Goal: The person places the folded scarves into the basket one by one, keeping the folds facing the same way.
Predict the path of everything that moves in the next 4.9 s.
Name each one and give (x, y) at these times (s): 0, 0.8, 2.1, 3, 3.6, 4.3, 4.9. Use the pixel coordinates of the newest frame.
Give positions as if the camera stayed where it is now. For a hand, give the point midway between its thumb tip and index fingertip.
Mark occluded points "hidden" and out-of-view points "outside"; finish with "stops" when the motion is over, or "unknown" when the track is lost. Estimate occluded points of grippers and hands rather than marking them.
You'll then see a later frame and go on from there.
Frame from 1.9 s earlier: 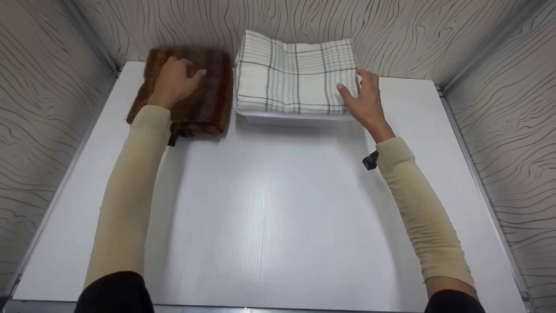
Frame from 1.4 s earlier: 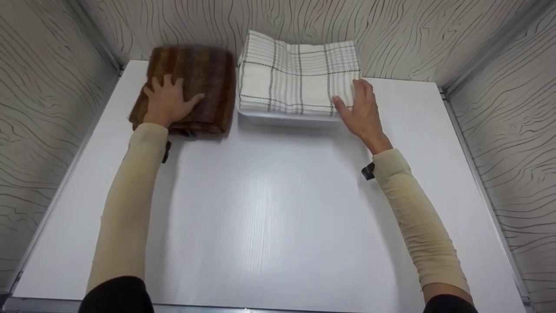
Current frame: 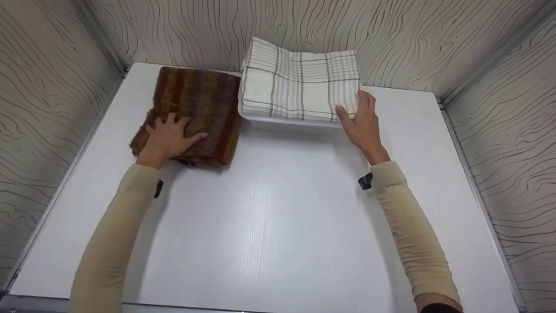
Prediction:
folded brown striped scarf: (190, 116) (189, 122) hidden (183, 152) (186, 153) (195, 165) (199, 168)
left hand: (206, 132) (223, 113) unknown

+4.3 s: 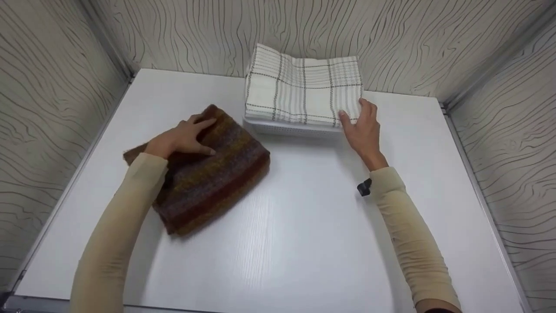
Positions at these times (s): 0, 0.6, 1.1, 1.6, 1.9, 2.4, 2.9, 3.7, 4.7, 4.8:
folded brown striped scarf: (198, 169) (202, 172) (202, 171) (203, 170) (206, 173) (215, 179) (214, 184) stops
left hand: (224, 143) (203, 142) (149, 155) (158, 159) (161, 160) (175, 160) (172, 157) (169, 175) (170, 164) (170, 165)
right hand: (356, 113) (361, 117) (304, 143) (261, 166) (264, 170) (275, 184) (277, 195) (271, 180) (275, 182) (278, 178)

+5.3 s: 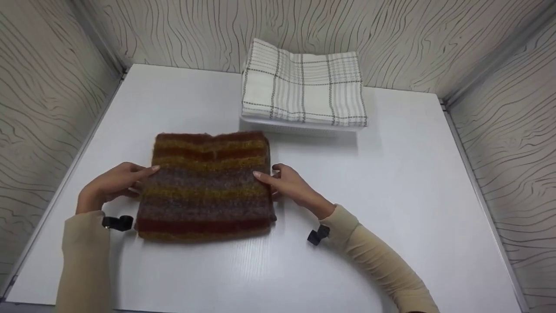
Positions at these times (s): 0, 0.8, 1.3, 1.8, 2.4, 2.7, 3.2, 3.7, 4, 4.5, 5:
folded brown striped scarf: (208, 185) (217, 187) (233, 190) (248, 190) (264, 194) (274, 193) (287, 192) (296, 190) stops
left hand: (167, 179) (178, 184) (187, 186) (202, 187) (220, 191) (228, 190) (242, 187) (250, 185) (251, 184) stops
right hand: (270, 178) (275, 181) (289, 184) (306, 183) (322, 185) (332, 186) (344, 185) (352, 186) (354, 188) stops

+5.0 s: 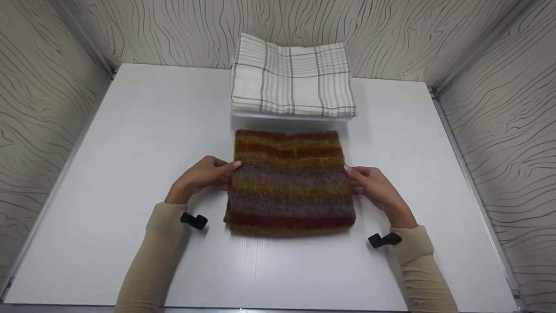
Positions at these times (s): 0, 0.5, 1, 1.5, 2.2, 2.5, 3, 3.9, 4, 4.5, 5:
right hand: (349, 177) (346, 177) (344, 179) (341, 180) (339, 182) (340, 183) (342, 182) (349, 180) (348, 179) (349, 177) (360, 175)

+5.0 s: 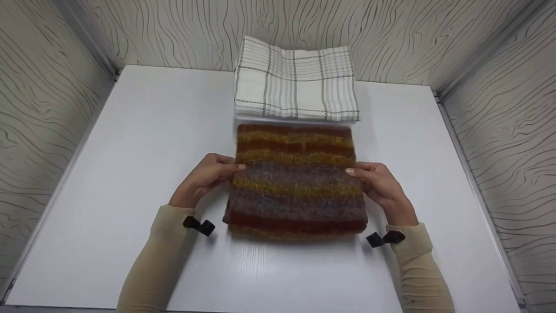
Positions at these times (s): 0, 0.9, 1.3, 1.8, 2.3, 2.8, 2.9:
folded brown striped scarf: (295, 181) (298, 170) (299, 165) (304, 149) (305, 136) (306, 128) (307, 127)
left hand: (244, 176) (245, 163) (246, 157) (246, 142) (252, 127) (255, 118) (255, 118)
right hand: (363, 180) (369, 172) (369, 166) (372, 149) (368, 134) (370, 125) (370, 126)

